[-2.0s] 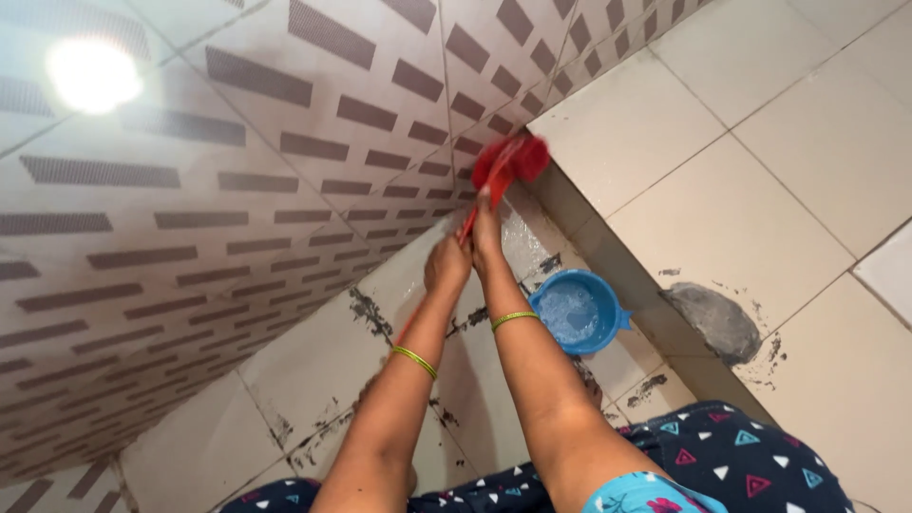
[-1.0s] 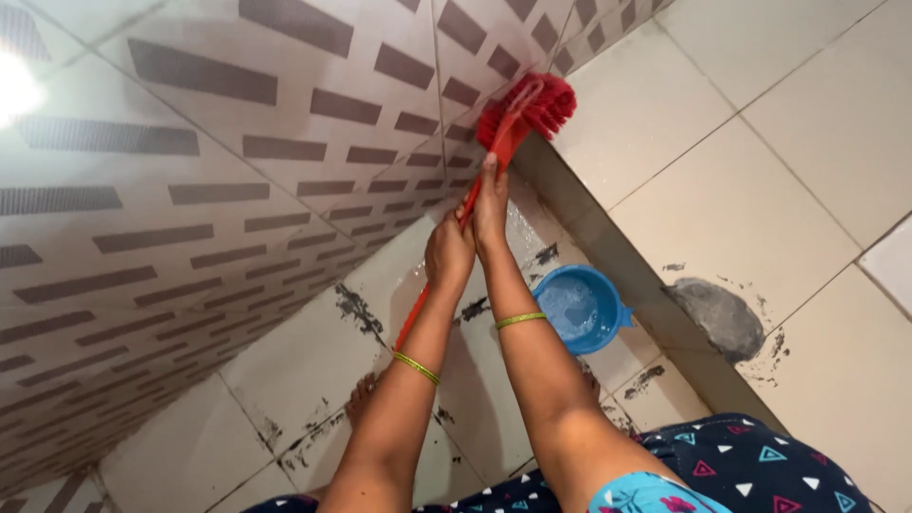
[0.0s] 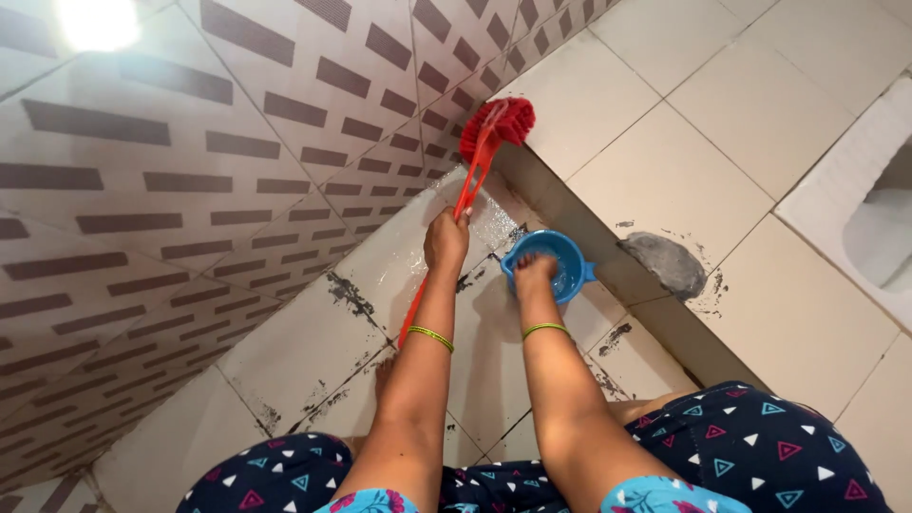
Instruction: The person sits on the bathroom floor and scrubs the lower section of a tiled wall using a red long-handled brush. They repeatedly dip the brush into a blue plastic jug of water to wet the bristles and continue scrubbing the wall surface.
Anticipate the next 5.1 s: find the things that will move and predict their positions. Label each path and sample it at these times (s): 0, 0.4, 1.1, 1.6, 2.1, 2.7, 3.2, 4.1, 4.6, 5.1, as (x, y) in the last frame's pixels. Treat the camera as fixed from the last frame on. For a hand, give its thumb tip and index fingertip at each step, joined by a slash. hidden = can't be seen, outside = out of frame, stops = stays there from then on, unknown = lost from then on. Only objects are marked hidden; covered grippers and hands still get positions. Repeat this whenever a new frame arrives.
red long-handled brush: (459, 212) (440, 217) (479, 196) (460, 200) (442, 217) (449, 169) (436, 167) (428, 216) (428, 217) (436, 218)
left hand: (467, 207)/(461, 220) (445, 212)/(439, 224) (485, 190)/(479, 202) (464, 203)/(459, 200) (441, 223)/(440, 231) (447, 194)/(441, 196) (436, 189)/(429, 191) (426, 219)/(426, 234) (428, 216)/(423, 230) (436, 220)/(433, 234)
right hand: (560, 251)/(544, 248) (542, 147)/(525, 139) (529, 272)/(550, 232) (471, 164)/(463, 175) (455, 182)/(458, 182) (467, 136)/(461, 142) (453, 133)/(448, 134) (444, 168)/(434, 182) stops

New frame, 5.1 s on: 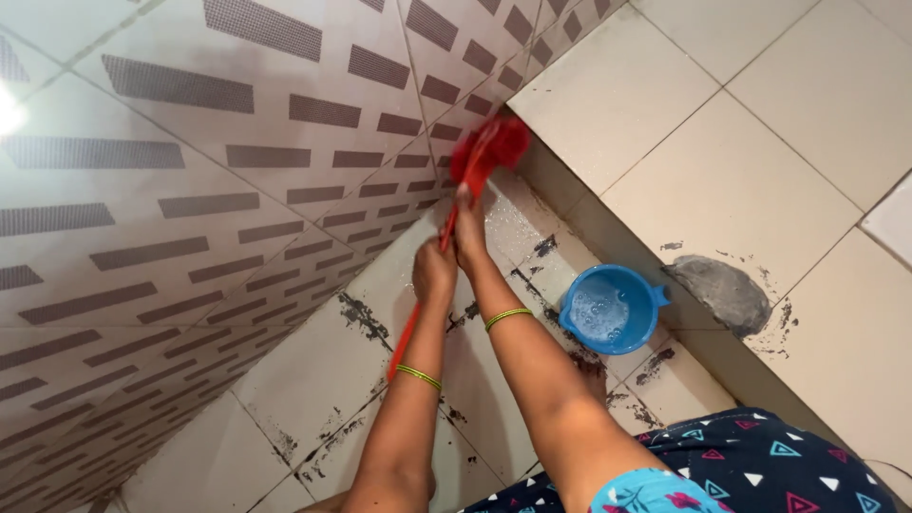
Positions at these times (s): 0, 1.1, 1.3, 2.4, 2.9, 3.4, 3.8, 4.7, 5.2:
red long-handled brush: (449, 231) (444, 243) (437, 209) (404, 199) (383, 212) (408, 225) (414, 260) (435, 228) (477, 248)
left hand: (449, 234)/(446, 247) (445, 248)/(445, 259) (437, 227)/(429, 225) (407, 221)/(403, 223) (388, 238)/(386, 238) (405, 236)/(403, 245) (416, 256)/(413, 263) (434, 235)/(430, 236) (479, 246)/(483, 260)
right hand: (462, 181)/(453, 189) (457, 193)/(450, 208) (458, 169)/(448, 177) (424, 156)/(416, 160) (404, 172)/(394, 176) (425, 181)/(420, 173) (426, 206)/(423, 213) (450, 183)/(450, 187) (470, 207)/(480, 216)

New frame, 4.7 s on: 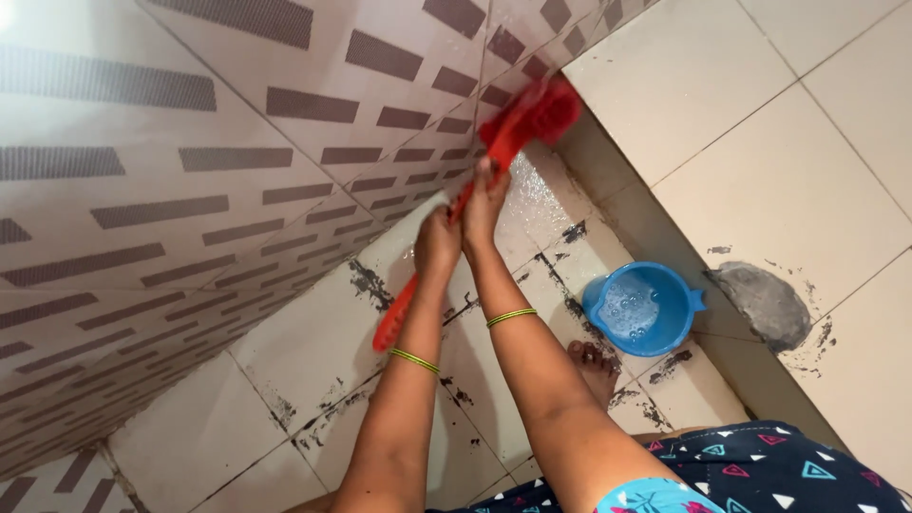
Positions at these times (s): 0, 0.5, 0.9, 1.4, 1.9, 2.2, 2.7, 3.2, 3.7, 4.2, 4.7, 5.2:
red long-handled brush: (460, 205) (499, 228) (518, 234) (526, 223) (502, 225) (488, 216) (430, 187) (415, 187) (424, 237) (418, 244) (441, 258) (468, 228)
left hand: (458, 212)/(453, 213) (501, 227)/(503, 241) (518, 225)/(524, 249) (528, 208)/(533, 234) (508, 208)/(510, 231) (495, 206)/(495, 225) (443, 211)/(436, 203) (423, 213)/(410, 207) (426, 245)/(416, 248) (424, 249)/(418, 249) (445, 253)/(441, 257) (472, 232)/(465, 237)
right hand: (483, 159)/(481, 163) (495, 185)/(505, 195) (550, 206)/(559, 197) (575, 248)/(592, 251) (640, 274)/(635, 263) (602, 134)/(580, 124) (446, 155)/(439, 156) (437, 159)/(429, 163) (446, 198)/(440, 197) (436, 194)/(427, 207) (455, 203)/(444, 220) (489, 178)/(472, 196)

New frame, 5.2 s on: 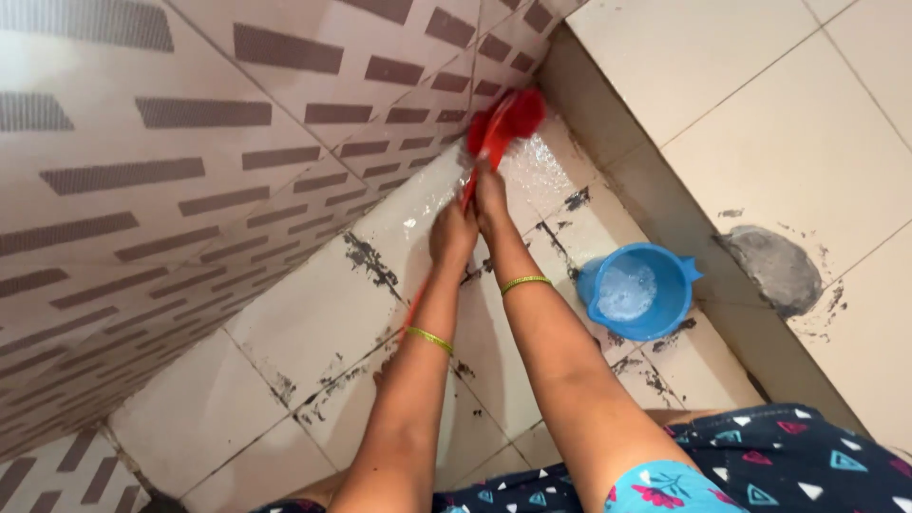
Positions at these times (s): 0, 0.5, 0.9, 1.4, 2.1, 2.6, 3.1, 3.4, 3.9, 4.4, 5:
red long-handled brush: (467, 197) (494, 163) (509, 169) (510, 157) (513, 195) (513, 206) (517, 179) (506, 208) (509, 199) (467, 195) (418, 232)
left hand: (471, 200)/(464, 206) (497, 173)/(495, 180) (497, 182)/(506, 177) (508, 178)/(512, 173) (515, 202)/(518, 198) (513, 206)/(524, 216) (521, 185)/(521, 184) (509, 195)/(507, 193) (512, 193)/(512, 198) (475, 204)/(469, 218) (434, 215)/(427, 226)
right hand: (489, 141)/(471, 162) (502, 111)/(508, 123) (503, 131)/(514, 140) (514, 129)/(523, 131) (512, 147)/(531, 147) (516, 155)/(530, 156) (517, 128)/(529, 138) (502, 153)/(514, 154) (509, 143)/(516, 154) (487, 146)/(476, 163) (440, 187)/(422, 199)

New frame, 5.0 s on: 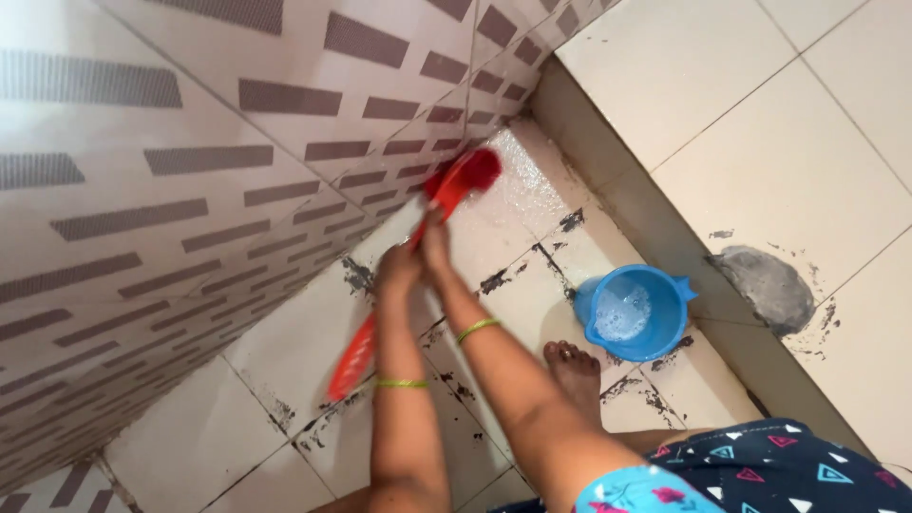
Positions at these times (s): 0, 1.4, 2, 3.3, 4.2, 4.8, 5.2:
red long-handled brush: (416, 245) (430, 204) (441, 204) (471, 211) (545, 207) (456, 228) (409, 246)
blue plastic jug: (637, 312) (637, 312) (637, 312) (637, 312) (637, 312) (574, 255) (566, 280)
left hand: (432, 228)/(425, 238) (435, 200)/(429, 211) (447, 206)/(437, 217) (477, 212)/(467, 221) (561, 204)/(545, 211) (469, 225)/(458, 229) (424, 243)/(415, 238)
right hand: (438, 200)/(420, 212) (465, 143)/(451, 159) (473, 149)/(462, 165) (497, 148)/(480, 173) (597, 218)/(632, 222) (520, 231)/(530, 215) (566, 203)/(553, 193)

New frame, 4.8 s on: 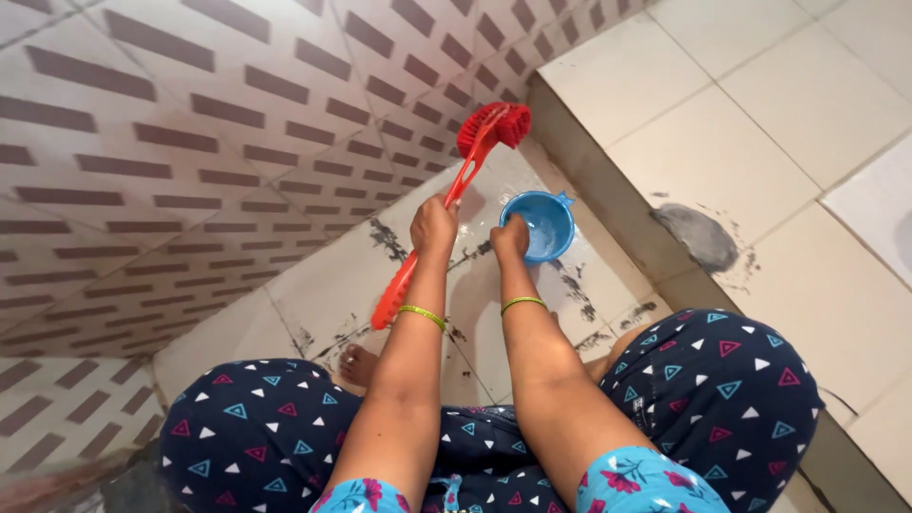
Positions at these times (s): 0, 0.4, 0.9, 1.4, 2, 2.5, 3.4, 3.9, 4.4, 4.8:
red long-handled brush: (446, 205) (407, 216) (415, 194) (411, 223) (409, 243) (406, 245) (435, 206) (432, 219) (430, 232) (404, 186)
left hand: (457, 202)/(448, 207) (420, 213)/(413, 211) (425, 191)/(416, 197) (418, 217)/(409, 224) (415, 238)/(411, 249) (411, 241)/(405, 247) (436, 215)/(428, 218) (437, 218)/(428, 222) (434, 228)/(428, 235) (404, 200)/(395, 203)
right hand: (501, 225)/(510, 213) (537, 199)/(528, 193) (441, 150)/(430, 157) (435, 176)/(423, 195) (425, 198)/(422, 207) (425, 204)/(418, 215) (462, 165)/(452, 178) (459, 171)/(446, 190) (451, 183)/(440, 201) (430, 146)/(419, 158)

